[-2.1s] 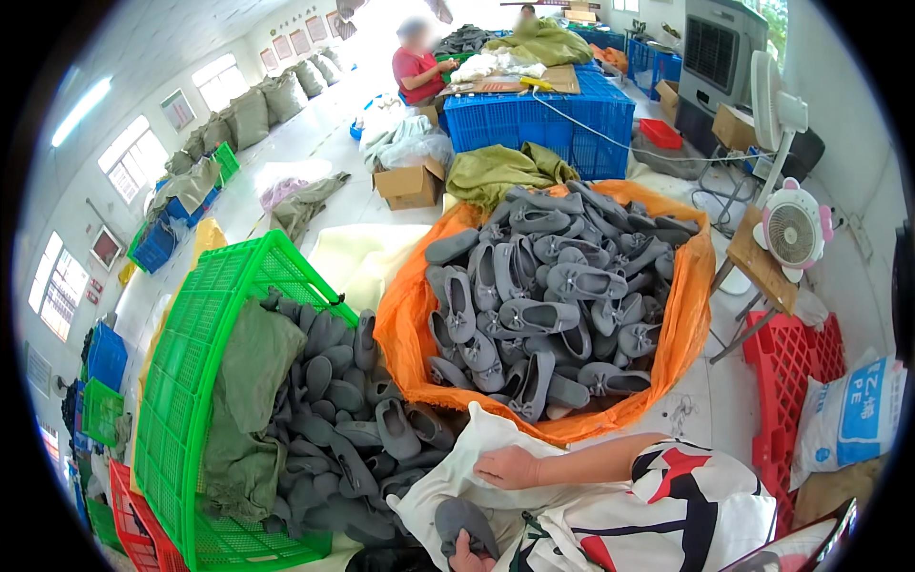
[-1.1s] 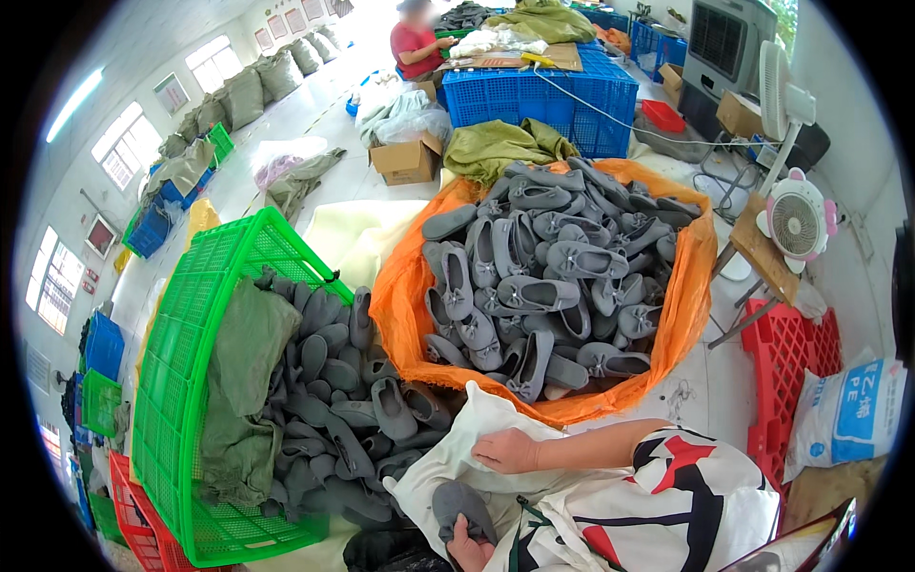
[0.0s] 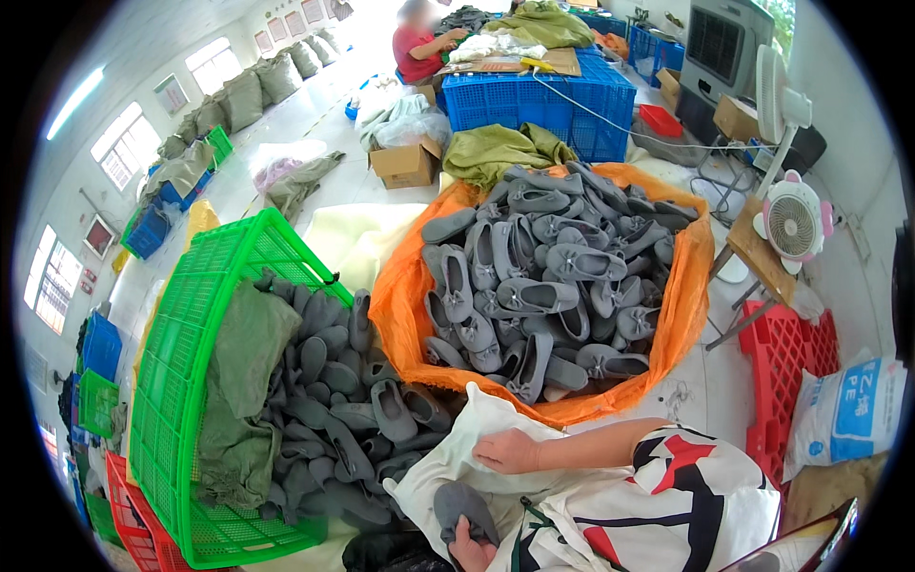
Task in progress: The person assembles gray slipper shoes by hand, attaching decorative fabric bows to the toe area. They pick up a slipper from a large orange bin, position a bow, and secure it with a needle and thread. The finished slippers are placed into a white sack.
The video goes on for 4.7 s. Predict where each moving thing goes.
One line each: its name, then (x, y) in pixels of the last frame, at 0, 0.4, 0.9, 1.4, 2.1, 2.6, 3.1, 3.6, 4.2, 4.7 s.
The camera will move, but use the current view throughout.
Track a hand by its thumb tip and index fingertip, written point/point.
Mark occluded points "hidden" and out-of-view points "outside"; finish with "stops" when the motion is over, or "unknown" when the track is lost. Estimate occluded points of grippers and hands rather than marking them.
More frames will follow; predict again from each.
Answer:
left hand: (460, 518)/(475, 526) (455, 517)/(476, 530) (467, 525)/(468, 515) (456, 514)/(475, 521) (456, 519)/(466, 521) (460, 518)/(472, 520) (454, 517)/(470, 532) (457, 521)/(461, 513) (457, 516)/(471, 520) (460, 515)/(472, 521)
right hand: (482, 460)/(481, 456) (481, 460)/(480, 457) (480, 461)/(479, 457) (480, 448)/(474, 444) (481, 218)/(478, 211) (493, 454)/(495, 455) (489, 451)/(492, 449) (490, 449)/(490, 447) (469, 439)/(465, 431) (465, 453)/(462, 446)

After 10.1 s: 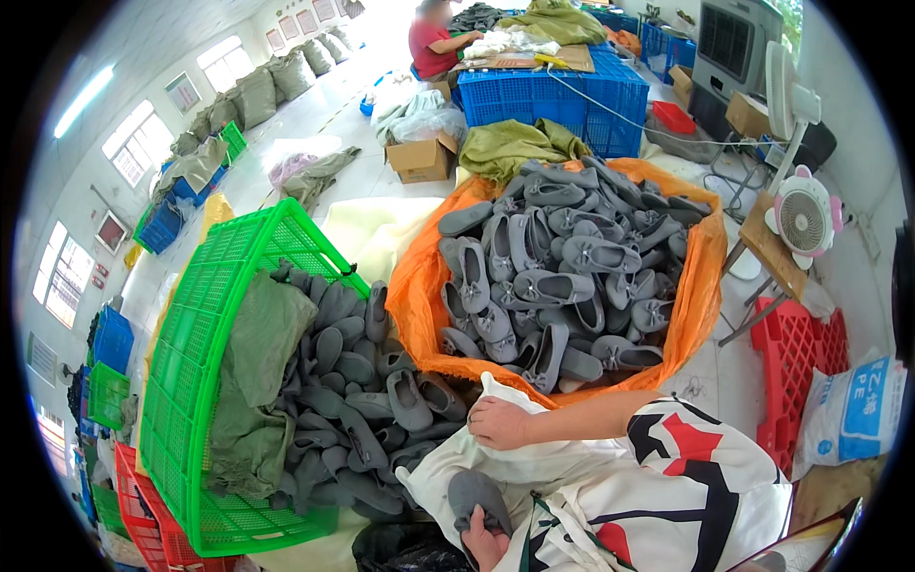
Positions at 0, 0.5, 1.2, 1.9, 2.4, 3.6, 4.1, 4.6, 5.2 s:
gray slipper with fabric bow: (478, 499) (476, 498) (474, 496) (475, 498) (480, 495) (499, 502) (503, 494) stops
left hand: (477, 508)/(479, 502) (473, 509)/(475, 504) (474, 505)/(479, 503) (472, 509)/(474, 503) (488, 502)/(474, 485) (526, 498)/(522, 497) (531, 503)/(513, 504) (532, 500)/(515, 501) (529, 504)/(526, 499)
right hand: (481, 438)/(478, 432) (481, 438)/(479, 431) (480, 437)/(478, 430) (483, 420)/(485, 415) (501, 402)/(497, 388) (517, 468)/(520, 470) (581, 356)/(588, 367) (595, 355)/(602, 365) (601, 355)/(606, 362)

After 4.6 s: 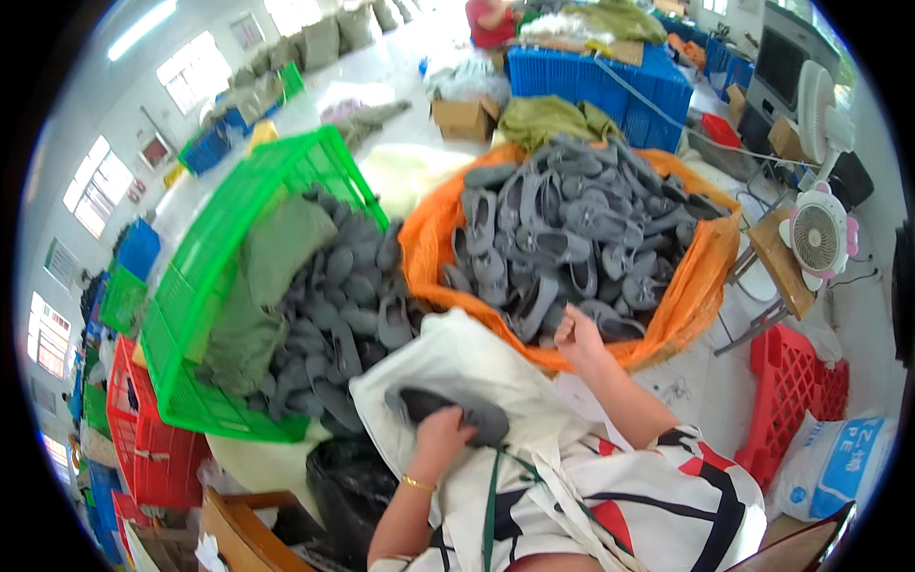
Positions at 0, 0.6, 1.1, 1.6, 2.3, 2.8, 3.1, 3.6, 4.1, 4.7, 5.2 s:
gray slipper with fabric bow: (450, 415) (449, 409) (449, 409) (445, 408) (444, 407) (444, 407) (443, 406) (444, 406) (443, 403) (443, 387) (443, 393)
sewing needle with thread: (561, 306) (571, 311) (495, 374) (472, 427) (471, 426) (484, 427) (486, 426) hidden hidden hidden (455, 416)
left hand: (474, 429)/(457, 425) (469, 429)/(468, 425) (459, 429)/(465, 424) (459, 430)/(466, 425) (460, 429)/(466, 424) (473, 431)/(471, 425) (476, 431)/(475, 426) (482, 429)/(481, 424) (489, 426)/(491, 423) (466, 428)/(465, 423) (462, 426)/(461, 422)
right hand: (568, 304)/(573, 315) (575, 306)/(578, 313) (500, 374)/(496, 375) (487, 426)/(479, 426) (486, 426)/(478, 426) (490, 429)/(493, 427) (490, 428)/(493, 427) (486, 424)/(489, 413) (480, 415)/(477, 416) (474, 410)/(477, 406) (462, 406)/(461, 402)

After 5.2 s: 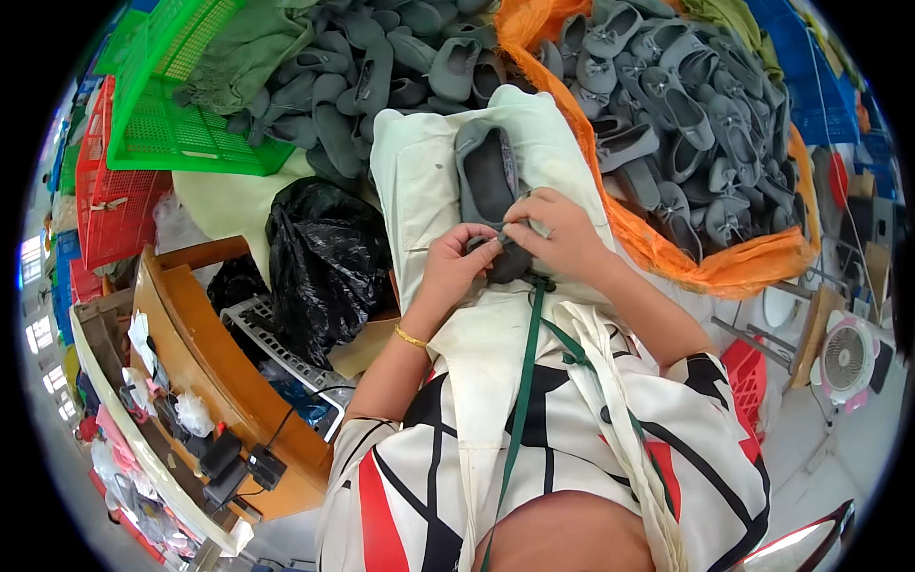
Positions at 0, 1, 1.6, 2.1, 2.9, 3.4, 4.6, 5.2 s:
gray slipper with fabric bow: (492, 189) (481, 194) (479, 204) (479, 200) stops
sewing needle with thread: (502, 233) hidden (697, 167) (502, 238) (503, 250) (498, 249) hidden hidden
left hand: (497, 244)/(496, 236) (500, 268)/(499, 255) (494, 268)/(493, 255) (493, 272)/(493, 259) (495, 276)/(494, 266) (492, 277)/(493, 266) (488, 276)/(487, 268) (476, 275)/(472, 264)
right hand: (519, 224)/(519, 217) (522, 207)/(518, 218) (711, 157)/(701, 170) (523, 244)/(519, 240) (521, 251)/(514, 248) (514, 248)/(508, 245) (481, 243)/(488, 231) (457, 245)/(473, 246)

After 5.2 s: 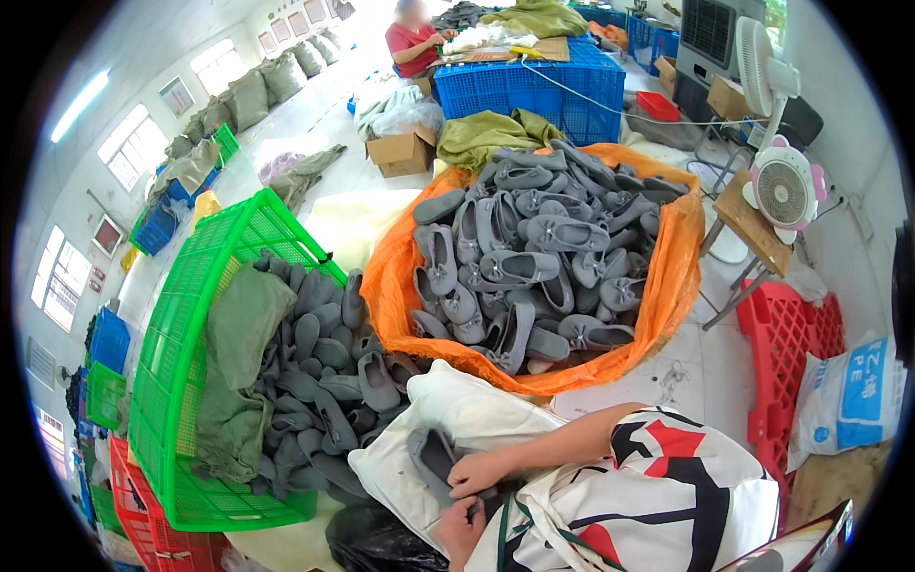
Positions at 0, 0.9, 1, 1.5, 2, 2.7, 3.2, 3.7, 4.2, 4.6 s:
sewing needle with thread: hidden hidden hidden hidden (432, 412) (437, 377) (446, 362) (453, 362) (450, 445) (459, 476)
right hand: (453, 497)/(467, 489) (470, 500)/(468, 493) (465, 501)/(463, 494) (434, 473)/(444, 479) (432, 408)/(442, 413) (440, 375)/(452, 385) (447, 357)/(451, 367) (464, 371)/(458, 376) (457, 443)/(457, 446) (469, 475)/(471, 476)

